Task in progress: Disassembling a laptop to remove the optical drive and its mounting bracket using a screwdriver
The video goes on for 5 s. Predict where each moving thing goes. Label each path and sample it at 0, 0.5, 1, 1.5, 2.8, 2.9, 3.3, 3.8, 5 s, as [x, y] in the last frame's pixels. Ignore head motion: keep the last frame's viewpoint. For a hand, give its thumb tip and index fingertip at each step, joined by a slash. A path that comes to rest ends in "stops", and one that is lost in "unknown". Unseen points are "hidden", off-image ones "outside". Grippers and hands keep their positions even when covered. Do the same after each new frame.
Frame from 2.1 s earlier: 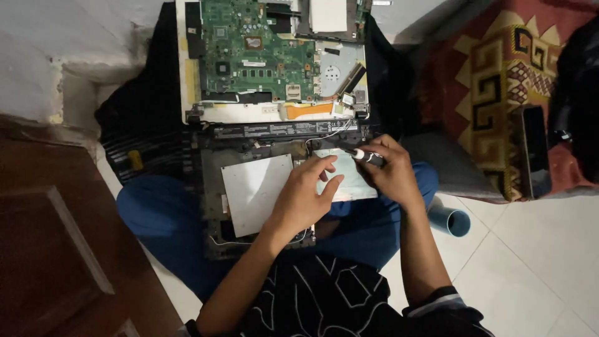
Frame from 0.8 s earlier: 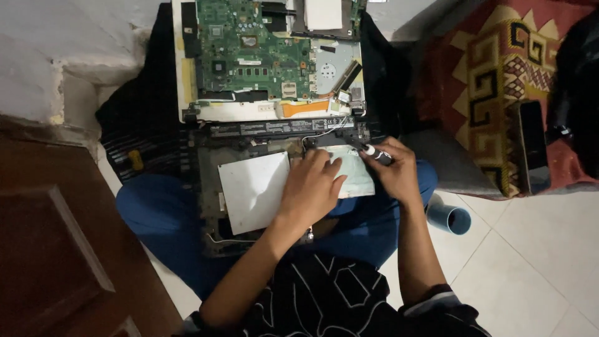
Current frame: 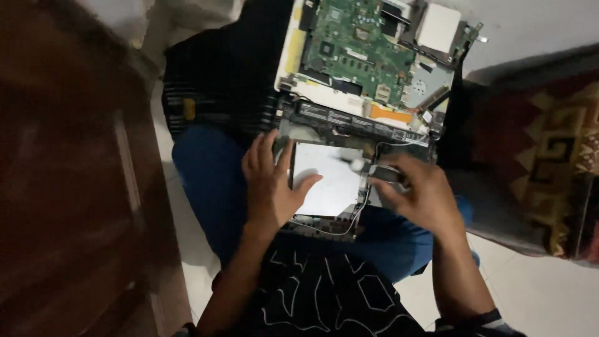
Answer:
black and white screwdriver: [373, 169] [325, 153] [320, 154] [312, 154] [305, 141] [303, 142] [299, 140] [307, 138] [306, 140]
right hand: [374, 184]/[380, 164] [324, 161]/[328, 149] [323, 163]/[323, 150] [311, 162]/[319, 154] [306, 150]/[305, 127] [309, 142]/[313, 134] [304, 147]/[304, 133] [309, 145]/[303, 124] [309, 143]/[302, 128]

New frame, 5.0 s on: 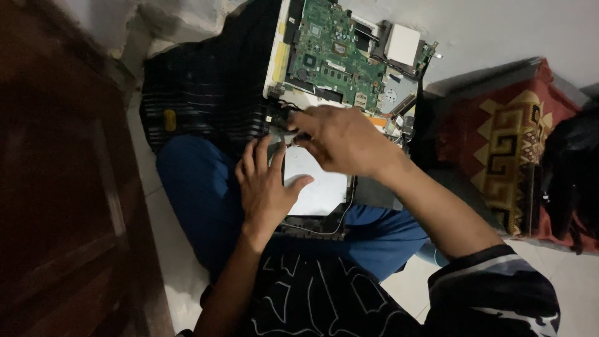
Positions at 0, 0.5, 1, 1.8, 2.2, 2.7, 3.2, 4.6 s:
right hand: [303, 142]/[295, 128] [299, 142]/[303, 129] [303, 145]/[297, 125] [294, 132]/[306, 125] [310, 143]/[310, 130] [290, 142]/[300, 122] [293, 139]/[296, 131] [304, 145]/[292, 127]

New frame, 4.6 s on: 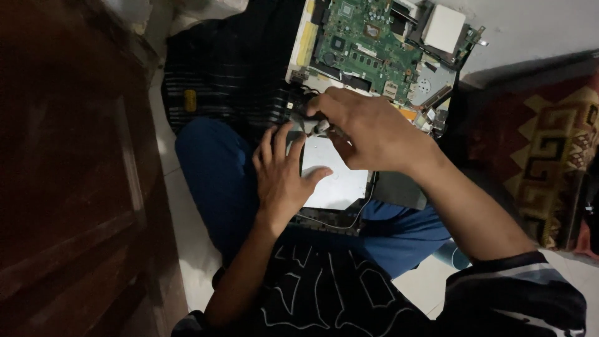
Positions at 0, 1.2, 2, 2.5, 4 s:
black and white screwdriver: [318, 126] [323, 121] [325, 125] [324, 124] [337, 123]
right hand: [330, 136]/[319, 115] [321, 125]/[333, 106] [349, 137]/[316, 95] [315, 122]/[323, 89] [335, 123]/[332, 94]

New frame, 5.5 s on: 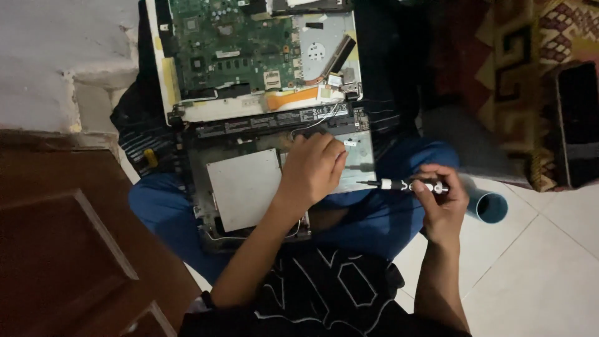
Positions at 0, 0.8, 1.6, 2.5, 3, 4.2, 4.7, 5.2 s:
black and white screwdriver: [406, 185] [379, 175] [284, 106] [291, 111] stops
silver metal drive cover plate: [245, 189] [250, 195] [253, 194] [176, 198] [143, 220] [174, 205] [247, 213] [262, 212]
left hand: [346, 153]/[340, 154] [262, 203]/[235, 173] [267, 240]/[244, 166] [215, 259]/[163, 169] [81, 260]/[145, 182] [153, 224]/[160, 214] [228, 228]/[231, 247] [219, 221]/[226, 215]
right hand: [413, 180]/[425, 167] [380, 183]/[393, 175] [289, 118]/[288, 102] [290, 187]/[293, 177] [272, 200]/[281, 186] [269, 199]/[283, 186] [297, 215]/[291, 199] [302, 213]/[297, 205]

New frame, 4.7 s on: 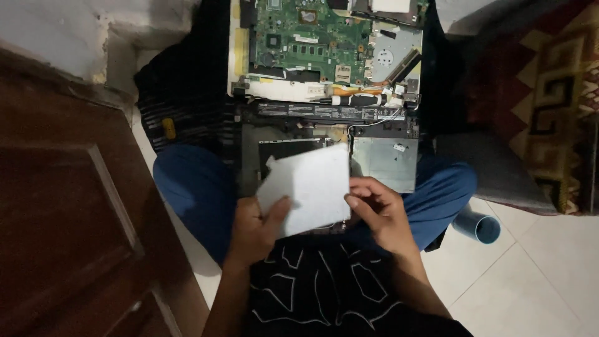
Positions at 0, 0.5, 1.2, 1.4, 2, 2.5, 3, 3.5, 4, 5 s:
black and white screwdriver: [356, 100] [356, 100] [356, 100] [356, 100] [356, 100] [356, 100] [356, 100] [356, 100] [356, 100] [476, 109]
silver metal drive cover plate: [307, 189] [320, 191] [327, 32] [309, 24] [307, 31] [293, 37] stops
black optical drive: [281, 150] [281, 150] [281, 150] [281, 150] [281, 150] [281, 150] [312, 162] [318, 168] [306, 169] [300, 169]
left hand: [291, 200]/[287, 221] [279, 193]/[282, 189] [185, 166]/[185, 161] [183, 168]/[186, 162] [185, 167]/[189, 162] [248, 179]/[242, 168] [295, 184]/[268, 158] [304, 185]/[283, 164] [295, 193]/[277, 171] [346, 185]/[342, 167]
right hand: [351, 200]/[346, 184] [356, 199]/[352, 191] [369, 45]/[370, 42] [349, 31]/[351, 27] [345, 38]/[348, 31] [328, 170]/[332, 156] [320, 196]/[328, 169] [322, 204]/[333, 178] [431, 76]/[431, 68] [467, 115]/[483, 98]

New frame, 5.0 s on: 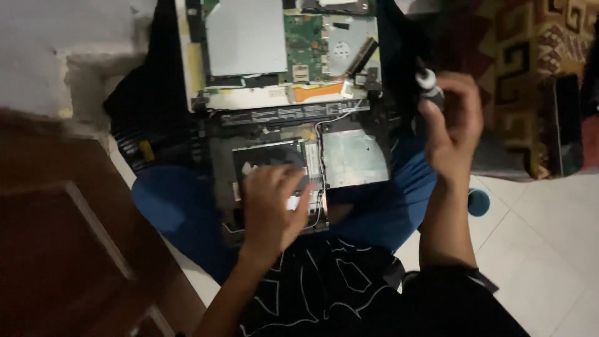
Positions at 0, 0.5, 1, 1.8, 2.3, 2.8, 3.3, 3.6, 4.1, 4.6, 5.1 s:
black and white screwdriver: [430, 92] [447, 167] [440, 167] [436, 169] [431, 168] [341, 157] [345, 158] [324, 181] [312, 189] [339, 176] [351, 174]
black optical drive: [271, 168] [271, 168] [271, 168] [271, 168] [271, 168] [271, 175] [270, 176] [271, 174] [273, 178] [291, 200] [276, 204]
left hand: [313, 187]/[305, 170] [376, 189]/[364, 158] [388, 188]/[369, 150] [397, 196]/[380, 152] [280, 187]/[263, 170] [289, 177]/[266, 145] [290, 174]/[262, 142] [289, 172]/[259, 141] [285, 170]/[253, 141] [274, 183]/[263, 185] [237, 195]/[248, 195]
right hand: [420, 101]/[433, 81] [445, 175]/[453, 169] [436, 175]/[444, 170] [433, 178]/[441, 172] [429, 180]/[436, 172] [344, 170]/[344, 150] [346, 165]/[351, 152] [336, 193]/[324, 183] [324, 202]/[315, 191] [351, 195]/[344, 179] [333, 193]/[339, 173]

